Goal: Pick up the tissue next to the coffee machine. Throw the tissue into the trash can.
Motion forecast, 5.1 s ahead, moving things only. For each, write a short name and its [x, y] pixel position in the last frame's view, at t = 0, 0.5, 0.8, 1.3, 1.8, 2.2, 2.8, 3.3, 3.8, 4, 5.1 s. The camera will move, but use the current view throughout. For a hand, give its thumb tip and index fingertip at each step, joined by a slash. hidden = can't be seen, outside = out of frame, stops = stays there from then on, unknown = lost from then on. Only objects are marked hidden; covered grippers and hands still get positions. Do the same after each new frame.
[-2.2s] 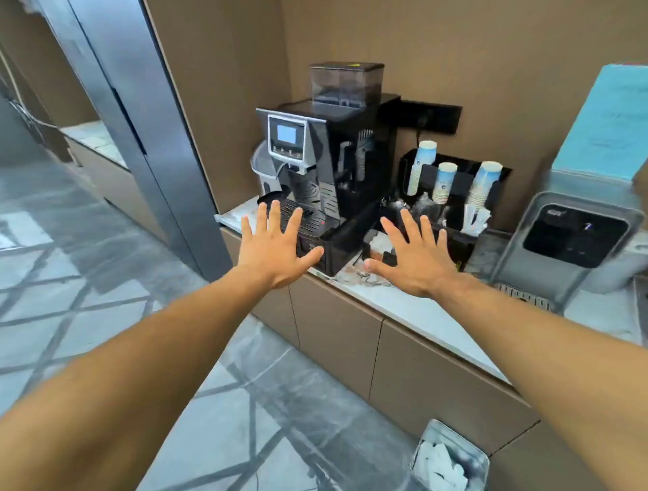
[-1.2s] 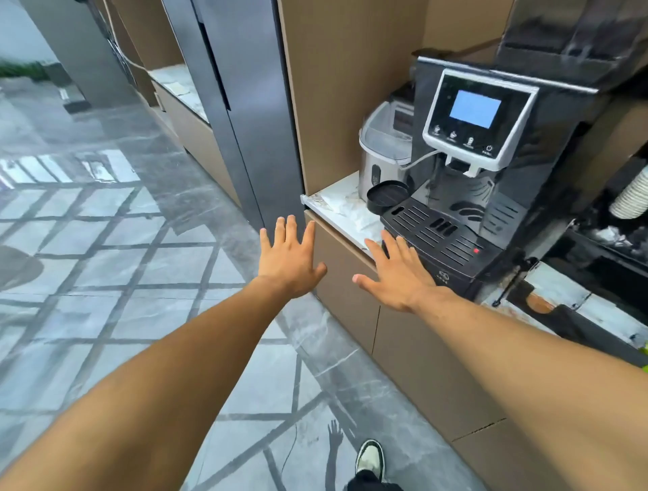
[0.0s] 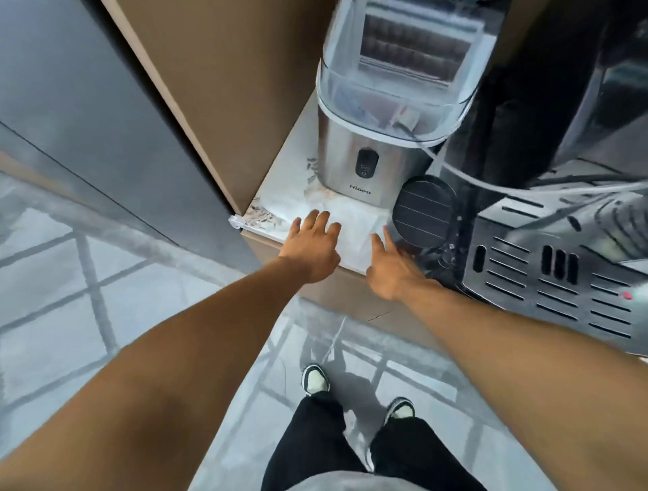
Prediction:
crumpled white tissue: [289, 208] [289, 208] [289, 208] [288, 208] [291, 206] [318, 243] [381, 311] [556, 461] outside outside [609, 451]
crumpled white tissue: [354, 231] [354, 231] [353, 239] [352, 249] [347, 248] [355, 260] [415, 313] [588, 460] outside outside [621, 483]
left hand: [332, 251]/[333, 223] [340, 240]/[353, 227] [336, 240]/[345, 236] [322, 231]/[323, 215] [302, 227]/[299, 216] [300, 236]/[308, 230] [371, 313]/[378, 308] [578, 479]/[574, 469] outside outside [640, 457]/[636, 453]

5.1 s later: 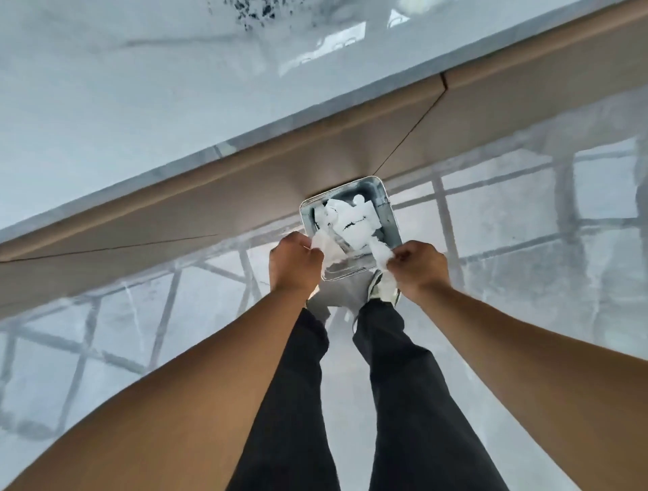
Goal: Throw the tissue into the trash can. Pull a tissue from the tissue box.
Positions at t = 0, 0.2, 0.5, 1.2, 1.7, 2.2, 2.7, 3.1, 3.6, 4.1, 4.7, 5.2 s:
crumpled white tissue: [327, 248] [336, 236] [340, 227] [341, 224] [341, 224] [341, 224] hidden hidden hidden hidden hidden hidden
crumpled white tissue: [382, 256] [383, 250] [373, 241] [358, 227] [358, 227] [358, 227] hidden hidden hidden hidden hidden hidden
left hand: [314, 252]/[317, 246] [330, 234]/[330, 238] [337, 226]/[333, 231] [334, 227]/[324, 226] [338, 223]/[308, 214] [378, 177]/[309, 121] unknown
right hand: [396, 256]/[390, 253] [392, 243]/[389, 244] [381, 229]/[379, 228] [385, 225]/[392, 217] [414, 218]/[431, 194] [537, 153]/[577, 98] unknown

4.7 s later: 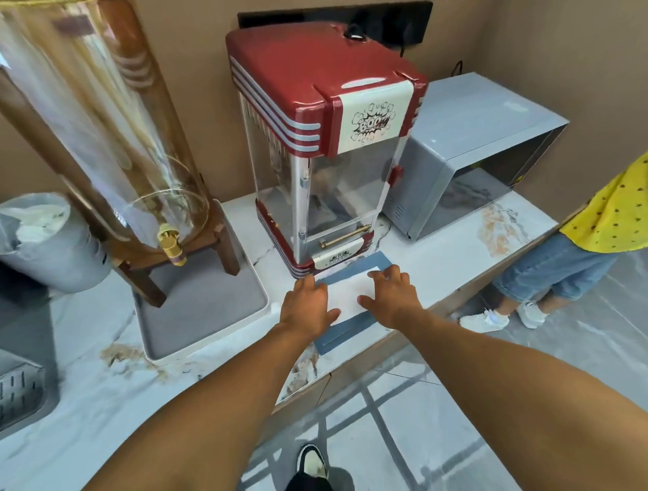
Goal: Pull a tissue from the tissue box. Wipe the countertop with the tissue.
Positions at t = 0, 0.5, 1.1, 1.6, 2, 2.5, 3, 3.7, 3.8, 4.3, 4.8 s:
flat white tissue sheet: [350, 295] [346, 297] [337, 297] [267, 375] outside outside outside outside outside outside outside
left hand: [338, 308]/[322, 290] [325, 303]/[324, 302] [315, 304]/[314, 304] [242, 384]/[241, 381] outside outside outside outside outside outside outside
right hand: [358, 295]/[371, 271] [361, 295]/[366, 285] [357, 291]/[350, 287] [285, 354]/[273, 356] [159, 478]/[160, 478] outside outside outside outside outside/[2, 449] outside

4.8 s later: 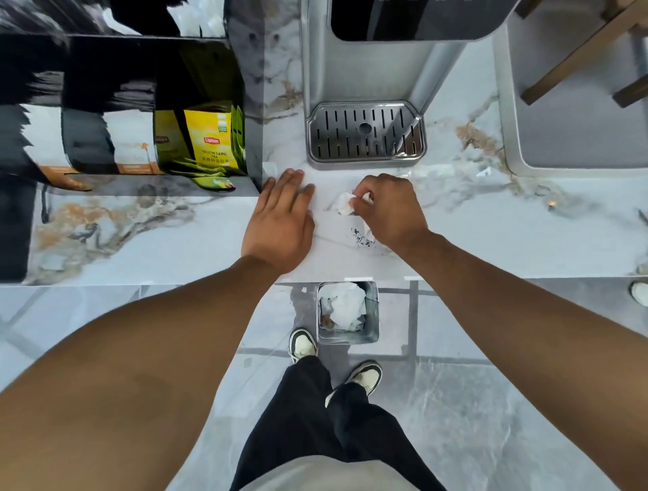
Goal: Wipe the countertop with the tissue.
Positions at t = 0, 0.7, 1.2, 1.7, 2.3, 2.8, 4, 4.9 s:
flat white tissue sheet: [347, 205] [348, 283] [378, 195] [364, 277] [320, 211] [339, 294] [387, 231] [320, 262]
right hand: [355, 198]/[356, 199] [356, 280]/[360, 279] [391, 189]/[393, 191] [373, 274]/[376, 273] [318, 216]/[320, 214] [342, 287]/[344, 289] [405, 228]/[403, 226] [335, 258]/[332, 258]

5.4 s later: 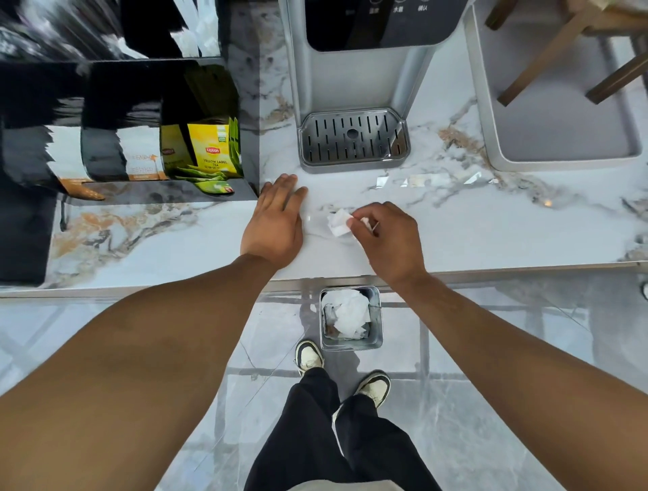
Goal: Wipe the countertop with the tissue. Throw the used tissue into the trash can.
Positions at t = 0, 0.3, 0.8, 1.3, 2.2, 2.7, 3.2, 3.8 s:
flat white tissue sheet: [340, 222] [325, 210] [332, 228] [333, 239] [382, 258] [364, 314] [364, 340] [353, 324]
left hand: [292, 214]/[297, 191] [297, 209]/[296, 194] [317, 234]/[304, 215] [308, 231]/[299, 239] [325, 240]/[314, 274] [320, 306]/[312, 329] [332, 353]/[334, 359] [326, 326]/[325, 335]
right hand: [353, 220]/[354, 219] [341, 215]/[346, 196] [347, 238]/[358, 207] [347, 248]/[357, 239] [427, 254]/[435, 262] [408, 319]/[409, 310] [395, 340]/[395, 324] [376, 325]/[378, 319]

